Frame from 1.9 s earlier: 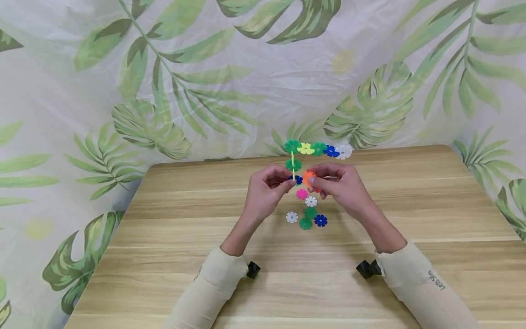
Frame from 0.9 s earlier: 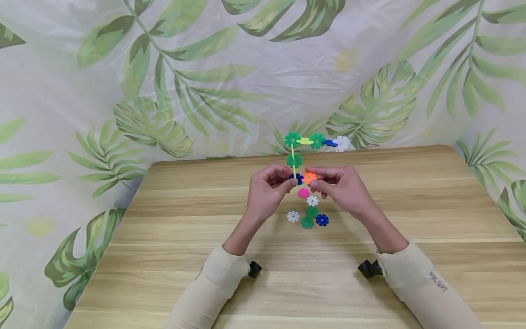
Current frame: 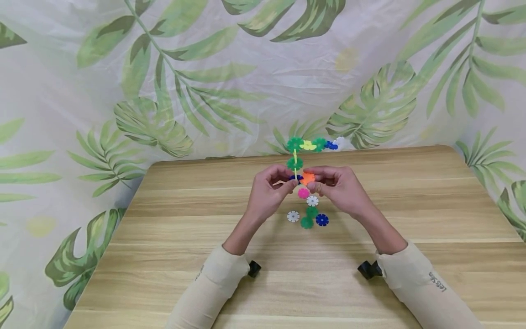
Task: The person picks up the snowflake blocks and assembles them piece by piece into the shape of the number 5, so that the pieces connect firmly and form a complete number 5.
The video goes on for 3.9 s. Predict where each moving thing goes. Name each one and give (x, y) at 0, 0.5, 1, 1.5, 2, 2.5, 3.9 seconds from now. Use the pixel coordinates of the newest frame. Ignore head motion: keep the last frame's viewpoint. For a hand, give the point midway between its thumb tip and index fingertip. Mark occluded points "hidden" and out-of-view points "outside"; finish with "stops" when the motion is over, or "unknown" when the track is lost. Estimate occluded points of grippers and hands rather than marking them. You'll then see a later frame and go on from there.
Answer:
multicolored snowflake block assembly: (295, 164) (292, 162) (284, 157) (273, 156) (265, 161) (270, 162) (283, 167)
orange snowflake block: (308, 178) (308, 179) (300, 173) (289, 171) (281, 175) (284, 178) (298, 184)
blue snowflake block: (322, 219) (322, 219) (322, 219) (322, 219) (321, 220) (323, 222) (309, 181)
left hand: (286, 180) (285, 181) (278, 176) (268, 175) (261, 178) (264, 180) (277, 186)
right hand: (296, 179) (296, 179) (298, 187) (307, 211) (309, 219) (310, 219) (298, 180)

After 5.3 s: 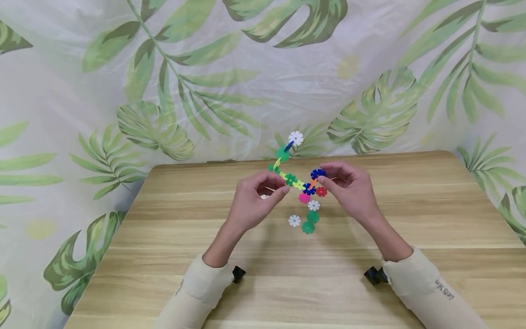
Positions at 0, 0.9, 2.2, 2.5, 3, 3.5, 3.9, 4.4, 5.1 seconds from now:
multicolored snowflake block assembly: (290, 180) (286, 206) (276, 201) (276, 202) (277, 204) (279, 206) (280, 206) (281, 207) (270, 197)
orange snowflake block: (313, 183) (296, 200) (285, 193) (284, 193) (286, 196) stops
blue snowflake block: (318, 175) (298, 190) (286, 184) (286, 184) (287, 186) (289, 187) stops
red snowflake block: (321, 191) hidden (320, 192) (320, 192) (317, 182) (308, 182) (308, 182) (303, 182) (303, 184)
right hand: (309, 174) (291, 190) (309, 190) (308, 193) (307, 183) (299, 181) (297, 182) (293, 182) (292, 181)

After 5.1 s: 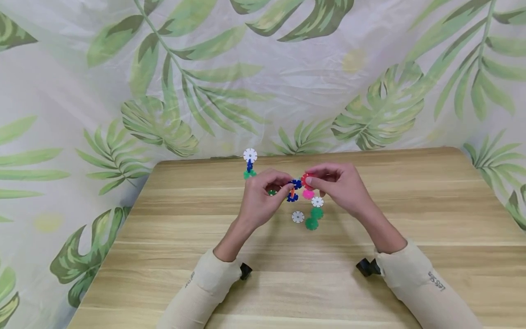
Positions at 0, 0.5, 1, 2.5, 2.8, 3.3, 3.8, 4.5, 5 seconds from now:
multicolored snowflake block assembly: (274, 193) (273, 192) (286, 201) (278, 209) (276, 204) stops
blue snowflake block: (297, 184) (295, 184) (295, 184) (295, 188) (289, 183) (287, 182) (285, 183) (288, 184) (290, 186)
red snowflake block: (307, 180) (305, 179) (305, 178) (301, 180) (295, 176) (293, 175) (292, 176) (294, 178) (296, 179)
white snowflake block: (317, 202) (317, 202) (317, 202) (317, 202) (317, 202) (317, 202) (317, 203) (321, 199) (320, 183)
right hand: (296, 178) (295, 179) (294, 178) (296, 176) (299, 179) (306, 189) (306, 198) (310, 196) (311, 181)

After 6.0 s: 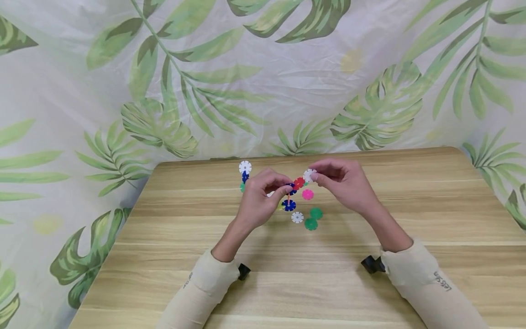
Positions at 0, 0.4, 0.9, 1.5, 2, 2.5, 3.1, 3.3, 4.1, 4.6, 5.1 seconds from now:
multicolored snowflake block assembly: (279, 207) (280, 206) (280, 206) (278, 211) (278, 212) (278, 211) (267, 211) (260, 208) (228, 206) stops
orange snowflake block: (289, 197) (289, 198) (287, 197) (292, 199) (291, 203) (289, 203) (278, 201) (270, 198) (237, 195) stops
blue snowflake block: (292, 189) (292, 190) (291, 189) (293, 191) (291, 195) (287, 195) (276, 191) (269, 188) (236, 187) stops
red snowflake block: (298, 183) (298, 184) (297, 185) (298, 184) (294, 187) (290, 190) (278, 188) (271, 184) (238, 182) hidden hidden
white snowflake block: (309, 175) (307, 178) (305, 178) (304, 175) (299, 179) (295, 181) (285, 176) (278, 172) (243, 171) stops
left hand: (282, 187) (281, 187) (282, 185) (281, 186) (283, 184) (282, 183) (271, 177) (265, 173) (231, 171) stops
right hand: (300, 174) (298, 176) (297, 177) (296, 174) (293, 178) (289, 180) (286, 175) (287, 173) (271, 184) (258, 190) (258, 192)

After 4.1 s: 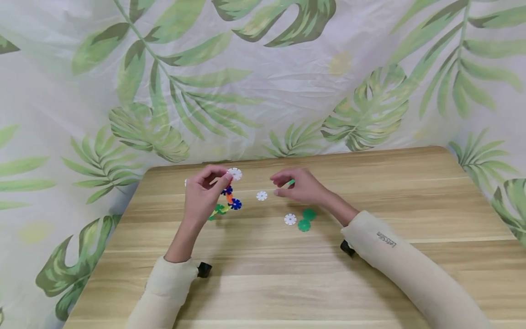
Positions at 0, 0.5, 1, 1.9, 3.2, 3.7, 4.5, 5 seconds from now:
multicolored snowflake block assembly: (220, 209) (216, 210) (218, 211) (226, 212) (256, 217) (258, 222) (254, 220) (274, 223)
orange snowflake block: (229, 198) (226, 199) (228, 201) (238, 201) (268, 203) (271, 207) (268, 209) (283, 209)
blue snowflake block: (228, 190) (224, 191) (225, 193) (237, 192) (265, 192) (267, 196) (269, 198) (276, 200)
red snowflake block: (229, 186) hidden hidden hidden (268, 185) (273, 187) (276, 189) (278, 190)
white snowflake block: (234, 175) (231, 175) (234, 176) (246, 175) (276, 174) (279, 177) stops
white snowflake block: (261, 196) (261, 196) (261, 196) (269, 179) (290, 172) (292, 176) stops
left hand: (222, 175) (219, 175) (222, 176) (234, 175) (263, 173) (266, 176) (270, 178) (271, 181)
right hand: (263, 186) (251, 192) (251, 195) (258, 177) (281, 173) (284, 178) stops

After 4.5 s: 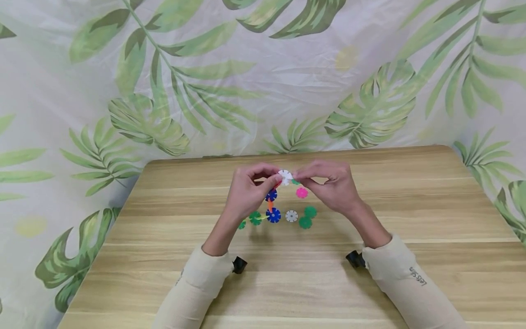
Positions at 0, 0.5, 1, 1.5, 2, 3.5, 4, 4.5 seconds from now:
multicolored snowflake block assembly: (256, 218) (277, 221) (287, 220) (278, 221) (267, 217) (249, 221) (251, 219) (255, 218)
orange snowflake block: (270, 207) (286, 207) (292, 206) (285, 207) (274, 204) (255, 208) (259, 206) (264, 206)
blue snowflake block: (271, 195) (278, 198) (283, 199) (276, 199) (266, 198) (247, 202) (251, 200) (256, 198)
red snowflake block: (279, 186) (281, 188) hidden hidden hidden (250, 194) (253, 193) (259, 193)
white snowflake block: (284, 177) (283, 177) (284, 179) (279, 180) (268, 178) (250, 184) (254, 182) (261, 181)
white snowflake block: (295, 176) (293, 174) (293, 174) (289, 175) (278, 173) (261, 178) (265, 177) (272, 175)
white snowflake block: (292, 216) (292, 216) (292, 216) (292, 216) (292, 216) (291, 216) (294, 212) (298, 187)
left hand: (273, 175) (274, 178) (280, 180) (276, 180) (265, 180) (247, 184) (252, 182) (258, 180)
right hand: (287, 179) (287, 175) (286, 176) (284, 176) (286, 179) (278, 215) (281, 210) (287, 185)

